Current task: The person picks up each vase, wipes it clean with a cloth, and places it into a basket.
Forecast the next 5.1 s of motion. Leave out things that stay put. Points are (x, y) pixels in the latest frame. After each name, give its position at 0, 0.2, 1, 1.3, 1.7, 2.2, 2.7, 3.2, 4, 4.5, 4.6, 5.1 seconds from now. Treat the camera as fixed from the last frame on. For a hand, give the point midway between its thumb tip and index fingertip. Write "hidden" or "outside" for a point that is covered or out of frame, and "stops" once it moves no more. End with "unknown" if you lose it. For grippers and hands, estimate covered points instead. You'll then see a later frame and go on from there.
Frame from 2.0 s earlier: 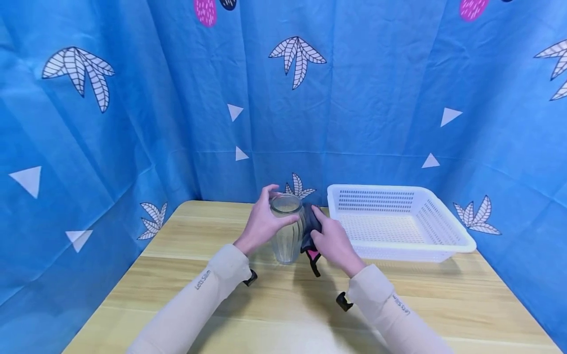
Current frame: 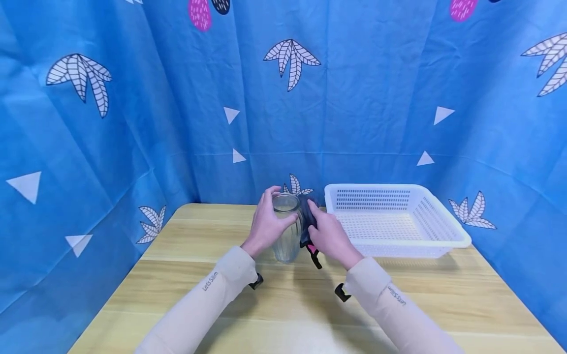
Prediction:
dark gray and pink cloth: (307, 224) (306, 235) (307, 253) (309, 238) (307, 229) (305, 260) (307, 253) (306, 220) (306, 257) (311, 232) (311, 224) (310, 232)
right hand: (306, 212) (304, 221) (303, 236) (308, 221) (306, 215) (300, 243) (303, 236) (305, 208) (301, 241) (309, 216) (309, 210) (308, 218)

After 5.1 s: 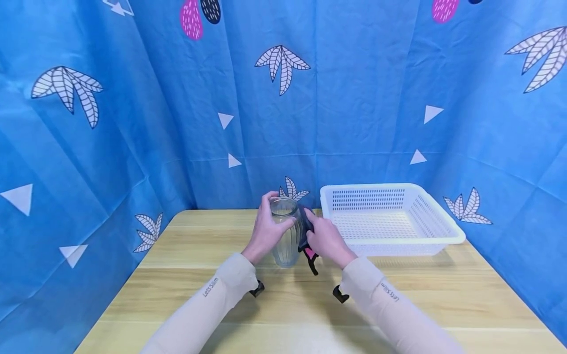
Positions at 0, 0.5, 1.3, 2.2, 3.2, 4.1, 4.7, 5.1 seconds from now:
dark gray and pink cloth: (305, 233) (303, 260) (301, 232) (301, 261) (303, 231) (300, 259) (299, 225) (298, 237)
right hand: (302, 220) (298, 244) (301, 215) (297, 245) (302, 215) (297, 241) (299, 211) (298, 221)

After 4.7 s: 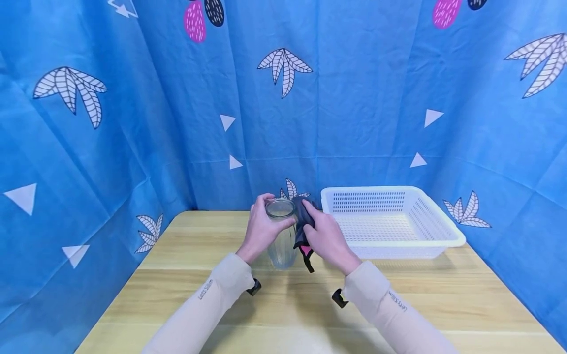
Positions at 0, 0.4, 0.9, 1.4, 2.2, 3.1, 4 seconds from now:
dark gray and pink cloth: (301, 226) (300, 238) (298, 260) (302, 243) (299, 252) (301, 245) (303, 256)
right hand: (301, 212) (300, 223) (297, 243) (300, 227) (299, 238) (301, 230) (299, 240)

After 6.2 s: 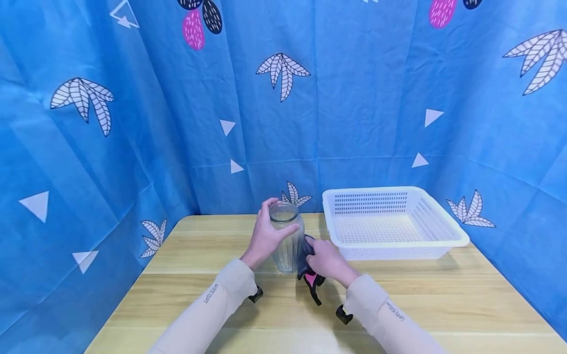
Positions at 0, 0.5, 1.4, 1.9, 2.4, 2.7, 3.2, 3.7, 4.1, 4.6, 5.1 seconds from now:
dark gray and pink cloth: (306, 263) (307, 233) (304, 265) (309, 242) (308, 236) (309, 253) (307, 264) (309, 247) (308, 235) (306, 263) (308, 258)
right hand: (302, 246) (305, 219) (301, 250) (306, 226) (305, 224) (305, 238) (305, 249) (307, 232) (306, 222) (304, 246) (305, 241)

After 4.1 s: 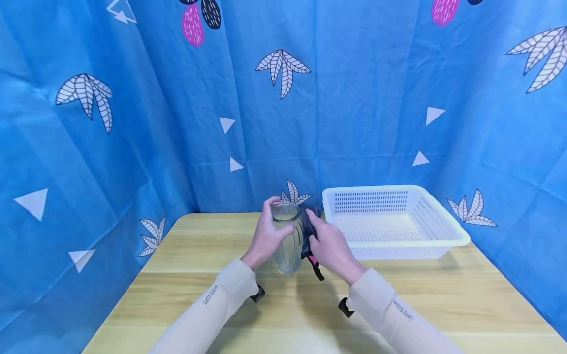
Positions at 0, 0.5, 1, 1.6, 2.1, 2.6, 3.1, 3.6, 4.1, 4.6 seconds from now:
dark gray and pink cloth: (308, 234) (306, 262) (308, 257) (306, 234) (305, 256) (306, 262) (307, 237) (305, 240) (305, 266) (309, 252)
right hand: (306, 221) (303, 245) (305, 240) (305, 220) (303, 241) (303, 244) (306, 223) (304, 228) (302, 251) (307, 236)

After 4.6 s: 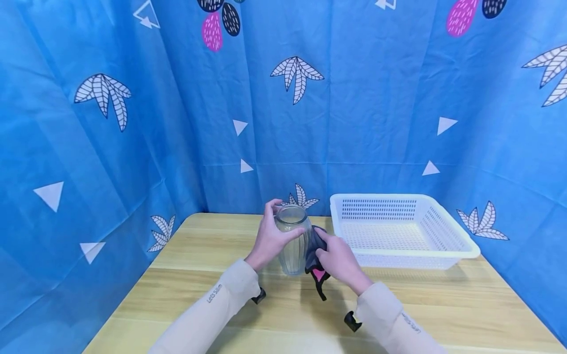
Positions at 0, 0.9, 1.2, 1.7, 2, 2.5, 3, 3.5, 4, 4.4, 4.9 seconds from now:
dark gray and pink cloth: (315, 254) (313, 263) (314, 266) (316, 247) (316, 237) (314, 252) (313, 264) (315, 245) (313, 239) (310, 268) (313, 264)
right hand: (313, 238) (310, 247) (310, 251) (315, 232) (313, 224) (312, 239) (310, 249) (316, 231) (313, 229) (309, 251) (312, 247)

